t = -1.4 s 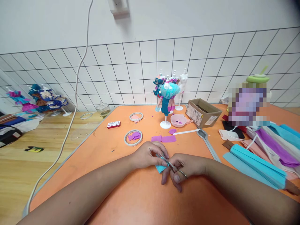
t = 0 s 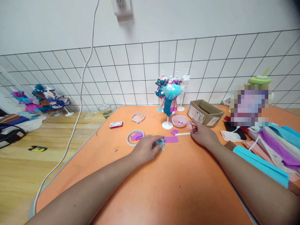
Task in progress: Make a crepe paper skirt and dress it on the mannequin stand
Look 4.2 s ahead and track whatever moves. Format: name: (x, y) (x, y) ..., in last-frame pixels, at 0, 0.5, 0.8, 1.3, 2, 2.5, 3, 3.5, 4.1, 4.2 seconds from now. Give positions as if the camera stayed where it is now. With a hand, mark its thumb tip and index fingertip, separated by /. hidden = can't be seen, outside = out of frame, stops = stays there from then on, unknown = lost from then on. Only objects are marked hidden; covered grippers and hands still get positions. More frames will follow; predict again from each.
small metal scissors: (193, 128) (195, 132) (186, 160) (194, 132) (186, 138) (180, 148) (194, 136) (192, 132) (179, 158) (178, 157)
folded blue crepe paper piece: (159, 144) (148, 143) (139, 142) stops
light blue crepe paper strip: (163, 143) (160, 135) stops
long pink crepe paper strip: hidden (186, 126) (164, 142) (167, 136) (169, 156) (175, 161) (181, 156) (164, 149) (156, 150) (157, 154)
left hand: (162, 146)/(165, 139) (167, 149)/(170, 152) (160, 135)/(165, 134) (152, 131)/(148, 132) (150, 142)/(153, 139) (175, 162)/(173, 144) (173, 162)/(162, 162) (163, 142)/(164, 146) (164, 139)/(164, 144) (167, 144)/(166, 142)
right hand: (191, 132)/(191, 121) (192, 129)/(189, 123) (178, 156)/(170, 157) (187, 141)/(186, 137) (184, 144)/(184, 144) (180, 153)/(180, 150) (189, 148)/(190, 141) (188, 136)/(182, 137) (174, 165)/(168, 171) (174, 165)/(167, 170)

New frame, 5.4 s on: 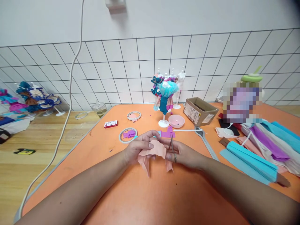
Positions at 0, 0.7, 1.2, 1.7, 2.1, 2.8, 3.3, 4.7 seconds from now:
small metal scissors: (172, 147) (183, 133) (183, 156) (173, 155) (173, 159) (171, 154) (172, 165) (171, 163)
long pink crepe paper strip: (155, 151) (162, 146) (157, 140) (160, 141) (162, 141) (160, 142) (161, 156) (159, 157)
left hand: (153, 145)/(157, 138) (157, 148)/(151, 149) (156, 140)/(154, 143) (158, 143)/(158, 142) (160, 140)/(157, 143) (161, 142)/(162, 133) (163, 157)/(163, 155) (167, 165)/(164, 161)
right hand: (165, 156)/(157, 143) (181, 141)/(180, 139) (177, 159)/(175, 169) (166, 160)/(165, 168) (164, 161)/(165, 165) (165, 160)/(165, 166) (175, 177)/(164, 189) (177, 176)/(167, 188)

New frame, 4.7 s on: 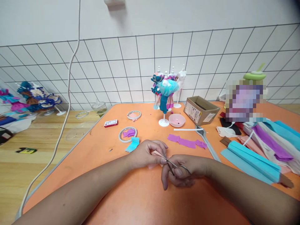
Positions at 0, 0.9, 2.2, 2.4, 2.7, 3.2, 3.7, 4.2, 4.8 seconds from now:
small metal scissors: (171, 163) (171, 164) (172, 161) (180, 138) (179, 139) (180, 140) (176, 146) (176, 139) (176, 135)
light blue crepe paper strip: (179, 170) (179, 170) (179, 170) (179, 170) (179, 170) (179, 170) (170, 153) (168, 146) (169, 144)
long pink crepe paper strip: (158, 156) (156, 162) (158, 164) (155, 153) (153, 152) (133, 127) (129, 124) (134, 123) (138, 120)
small pink crepe paper piece: hidden hidden hidden hidden (165, 150) (161, 134) stops
left hand: (167, 165)/(164, 161) (164, 153)/(162, 156) (167, 158)/(166, 158) (162, 143)/(165, 142) (162, 145)/(164, 132) (127, 121)/(128, 115) (129, 123)/(130, 122) (129, 121)/(129, 115) (133, 115)/(133, 116)
right hand: (176, 177)/(167, 189) (170, 177)/(164, 183) (172, 170)/(164, 182) (169, 147)/(166, 141) (168, 145)/(172, 144) (179, 146)/(172, 137) (179, 152)/(178, 150) (173, 140)/(174, 141) (171, 136)/(172, 135)

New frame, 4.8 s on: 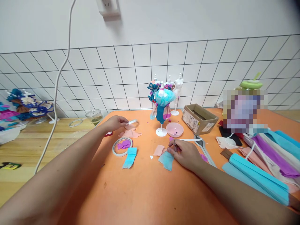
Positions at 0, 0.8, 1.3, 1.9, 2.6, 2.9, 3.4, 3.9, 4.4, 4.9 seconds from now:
small metal scissors: (175, 147) (169, 154) (182, 145) (183, 150) (163, 159) (159, 157) (161, 163) (158, 155) stops
light blue crepe paper strip: (166, 161) (170, 169) (173, 165) hidden hidden (157, 174) (157, 174) (154, 168) (152, 173) (158, 179)
purple crepe paper strip: (172, 142) (172, 142) (179, 144) (159, 167) stops
left hand: (129, 125)/(130, 125) (130, 126)/(129, 125) (178, 189)/(179, 172) (166, 166)/(171, 164) (168, 154)/(164, 164) (165, 149)/(162, 163) (162, 148)/(161, 157) (165, 179)/(162, 169) (152, 168)/(152, 163) (158, 169)/(158, 171)
right hand: (169, 149)/(170, 147) (170, 155)/(167, 153) (180, 144)/(178, 140) (175, 146)/(175, 141) (172, 156)/(167, 137) (170, 157)/(165, 143) (171, 151)/(166, 149) (170, 152)/(164, 151) (170, 153)/(164, 150) (159, 173)/(159, 167)

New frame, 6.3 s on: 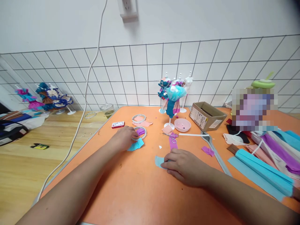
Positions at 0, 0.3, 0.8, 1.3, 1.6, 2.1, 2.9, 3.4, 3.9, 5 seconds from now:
small metal scissors: (172, 138) (172, 138) (172, 138) (172, 138) (172, 138) (172, 138) (172, 138) (173, 136) (172, 136) (175, 131)
light blue crepe paper strip: (160, 162) (162, 165) (166, 165) stops
white tape roll: (139, 134) (140, 135) (140, 122) (158, 160) (166, 138) (147, 135) (148, 134) (145, 130) stops
left hand: (136, 141)/(138, 140) (140, 137)/(139, 139) (140, 125)/(142, 123) (158, 150)/(166, 149) (151, 137)/(153, 140) (154, 132)/(159, 135) (155, 135)/(153, 131) (152, 136)/(150, 129) (154, 138)/(152, 131) (154, 138)/(153, 129)
right hand: (170, 170)/(164, 170) (173, 164)/(164, 164) (174, 162)/(168, 164) (170, 165)/(166, 154) (169, 148)/(168, 147) (158, 145)/(155, 137) (160, 142)/(158, 145) (178, 136)/(178, 139) (179, 141)/(177, 141) (171, 135)/(175, 131)

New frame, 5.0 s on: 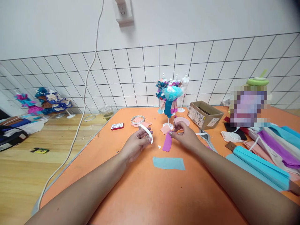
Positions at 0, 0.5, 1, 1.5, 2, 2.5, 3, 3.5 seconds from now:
small metal scissors: (172, 130) (158, 152) stops
right hand: (169, 134)/(173, 130) (154, 158)/(159, 158) (154, 159)/(159, 160) stops

